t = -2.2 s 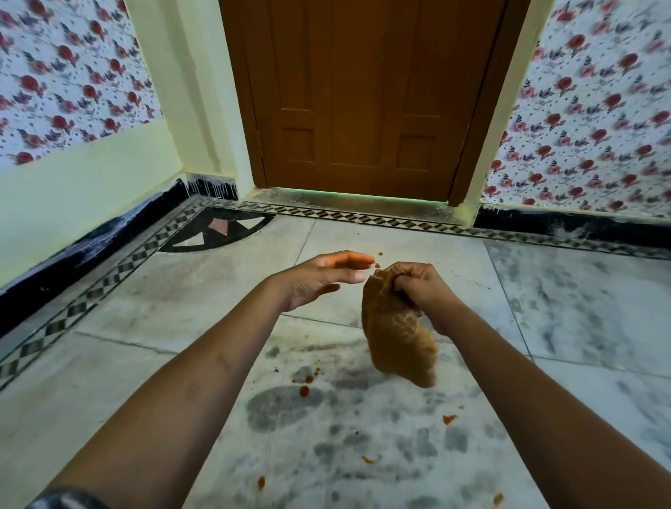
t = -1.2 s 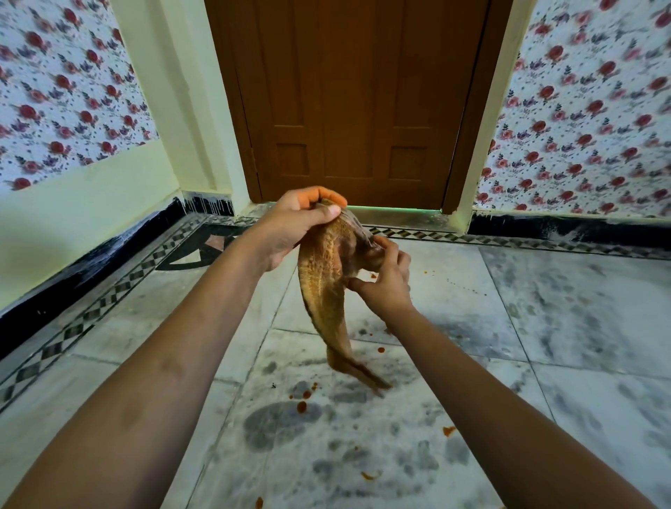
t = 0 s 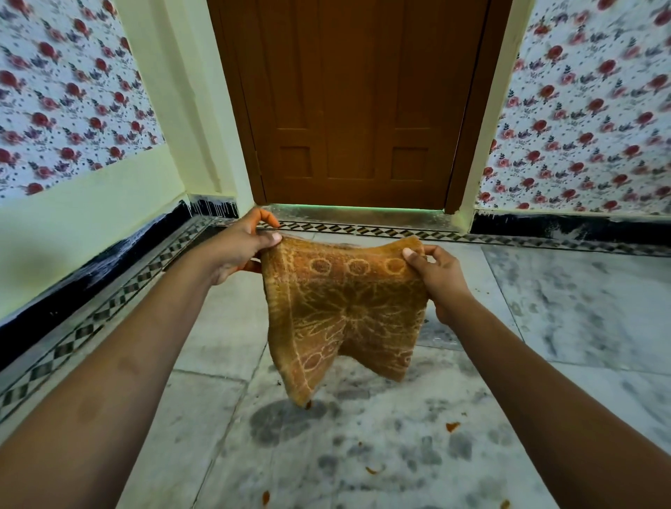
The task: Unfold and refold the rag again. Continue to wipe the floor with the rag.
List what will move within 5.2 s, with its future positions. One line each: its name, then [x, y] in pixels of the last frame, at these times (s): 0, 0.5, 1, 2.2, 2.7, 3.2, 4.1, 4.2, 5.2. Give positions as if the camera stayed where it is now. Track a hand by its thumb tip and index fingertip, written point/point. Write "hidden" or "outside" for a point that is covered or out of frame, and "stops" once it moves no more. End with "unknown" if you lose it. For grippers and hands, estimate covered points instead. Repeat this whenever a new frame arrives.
orange-brown patterned rag: [342, 310] [342, 263] [341, 289] [327, 286] [337, 294] [285, 315] [314, 292] [317, 281] [323, 266]
left hand: [282, 234]/[283, 229] [290, 229]/[287, 219] [334, 195]/[338, 200] [285, 232]/[283, 223] [339, 264]/[337, 268] [273, 308]/[281, 309] [330, 297]/[318, 281] [334, 288]/[322, 272] [334, 272]/[326, 258]
right hand: [405, 245]/[407, 248] [411, 196]/[398, 213] [337, 223]/[329, 218] [371, 279]/[365, 297] [359, 260]/[342, 258] [362, 298]/[358, 309] [364, 299]/[371, 285] stops

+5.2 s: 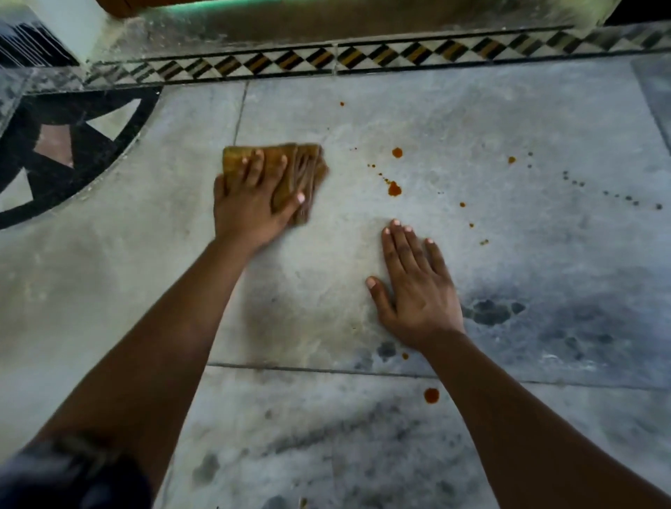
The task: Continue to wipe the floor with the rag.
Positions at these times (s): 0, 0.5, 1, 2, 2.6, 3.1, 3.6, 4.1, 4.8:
orange-brown patterned rag: [275, 178] [282, 151] [294, 117] [329, 141] [364, 191] [404, 184] [422, 174] [415, 178] [448, 270]
left hand: [299, 193]/[278, 154] [305, 165]/[288, 129] [321, 130]/[300, 96] [348, 157]/[343, 115] [401, 200]/[398, 175] [452, 202]/[438, 153] [460, 182]/[456, 143] [458, 185]/[445, 147] [477, 289]/[482, 237]
right hand: [372, 275]/[389, 228] [372, 275]/[393, 228] [372, 276]/[394, 229] [373, 274]/[391, 228] [430, 269]/[469, 220] [526, 282]/[573, 243] [529, 280]/[575, 242] [526, 281]/[576, 242] [595, 286]/[644, 256]

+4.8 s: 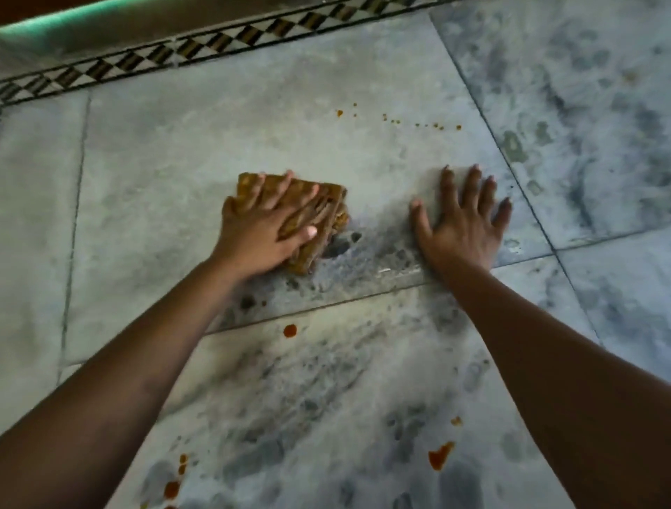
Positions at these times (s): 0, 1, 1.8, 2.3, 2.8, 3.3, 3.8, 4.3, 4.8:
orange-brown patterned rag: [290, 217] [357, 152] [364, 95] [362, 90] [394, 83] [412, 93] [296, 90] [315, 191] [458, 216]
left hand: [318, 228]/[315, 181] [387, 162]/[394, 123] [398, 90]/[387, 58] [397, 88]/[386, 54] [432, 77]/[420, 46] [455, 92]/[445, 57] [338, 67]/[314, 55] [342, 195]/[333, 157] [501, 229]/[507, 183]
right hand: [418, 203]/[453, 168] [420, 199]/[456, 165] [422, 198]/[470, 162] [422, 196]/[476, 163] [423, 197]/[475, 163] [423, 197]/[475, 163] [423, 199]/[474, 164] [436, 199]/[481, 168] [513, 239]/[561, 199]

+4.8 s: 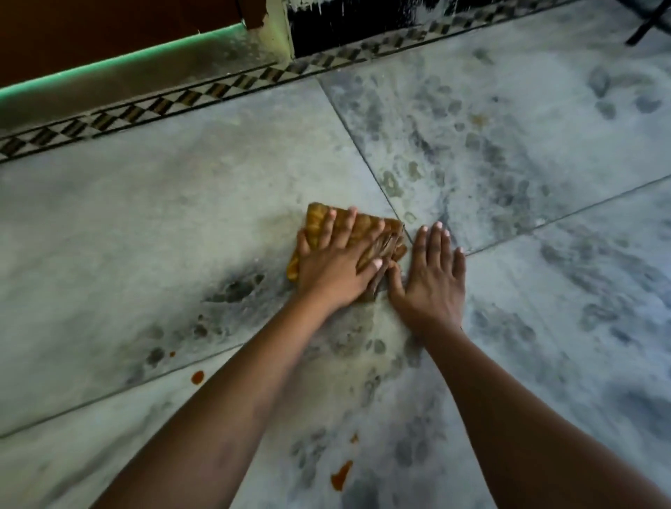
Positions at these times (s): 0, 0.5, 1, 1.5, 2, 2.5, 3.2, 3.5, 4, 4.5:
orange-brown patterned rag: [346, 249] [248, 289] [215, 302] [52, 353] [64, 265] [29, 367] outside outside outside outside
left hand: [381, 256]/[381, 217] [279, 287]/[268, 247] [245, 296]/[224, 260] [83, 330]/[39, 318] [90, 254]/[67, 234] [43, 365]/[20, 334] outside outside outside outside
right hand: [393, 264]/[428, 225] [381, 267]/[418, 228] [275, 300]/[302, 253] [274, 298]/[302, 252] [275, 296]/[302, 251] [276, 297]/[300, 250] [197, 492]/[230, 411] outside/[233, 413] outside/[231, 409] [199, 498]/[230, 410]

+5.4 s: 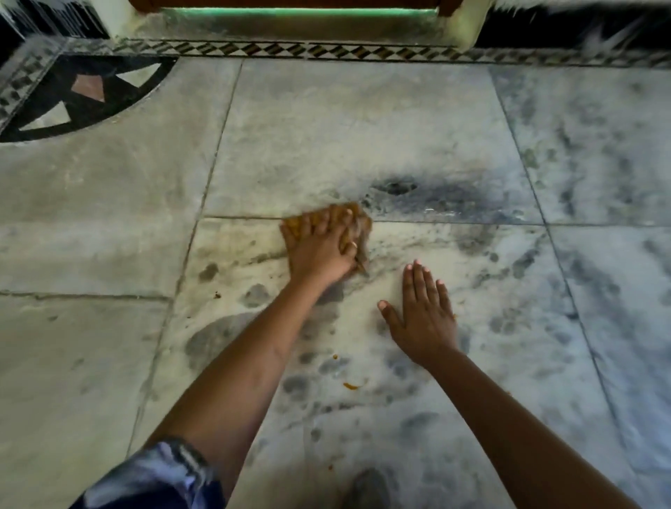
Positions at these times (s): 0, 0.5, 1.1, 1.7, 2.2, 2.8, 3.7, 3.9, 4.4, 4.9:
orange-brown patterned rag: [327, 238] [374, 226] [392, 251] [425, 280] [465, 298] [479, 319] [465, 262] [515, 316] [485, 320] [488, 310]
left hand: [353, 241]/[347, 211] [406, 237]/[397, 208] [418, 265]/[416, 230] [452, 300]/[456, 261] [497, 321]/[495, 280] [504, 342]/[513, 301] [490, 269]/[484, 235] [547, 344]/[543, 300] [519, 337]/[510, 298] [526, 326]/[509, 286]
right hand: [384, 299]/[410, 262] [484, 358]/[520, 315] [480, 360]/[516, 314] [504, 359]/[534, 314] [519, 366]/[551, 326] [525, 369]/[551, 327] [561, 431]/[591, 385] [562, 431]/[591, 387] [588, 451]/[600, 400] [591, 453]/[616, 408]

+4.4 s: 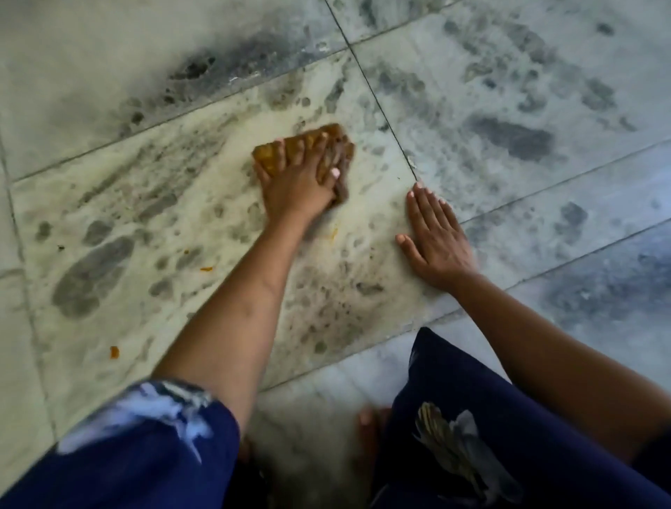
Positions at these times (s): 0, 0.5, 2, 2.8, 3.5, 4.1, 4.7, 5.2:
orange-brown patterned rag: [306, 164] [309, 153] [238, 271] [148, 253] [45, 254] [61, 366] [99, 335] [168, 374]
left hand: [335, 165]/[323, 134] [342, 153]/[322, 123] [278, 268]/[238, 245] [175, 250]/[143, 226] [65, 239]/[33, 225] [86, 357]/[52, 341] [119, 333]/[79, 312] [189, 379]/[157, 344]
right hand: [400, 231]/[413, 189] [407, 232]/[428, 190] [311, 228]/[324, 185] [224, 245]/[234, 203] [222, 245]/[233, 203] [240, 254]/[248, 212] [264, 251]/[271, 208] [266, 249]/[270, 208]

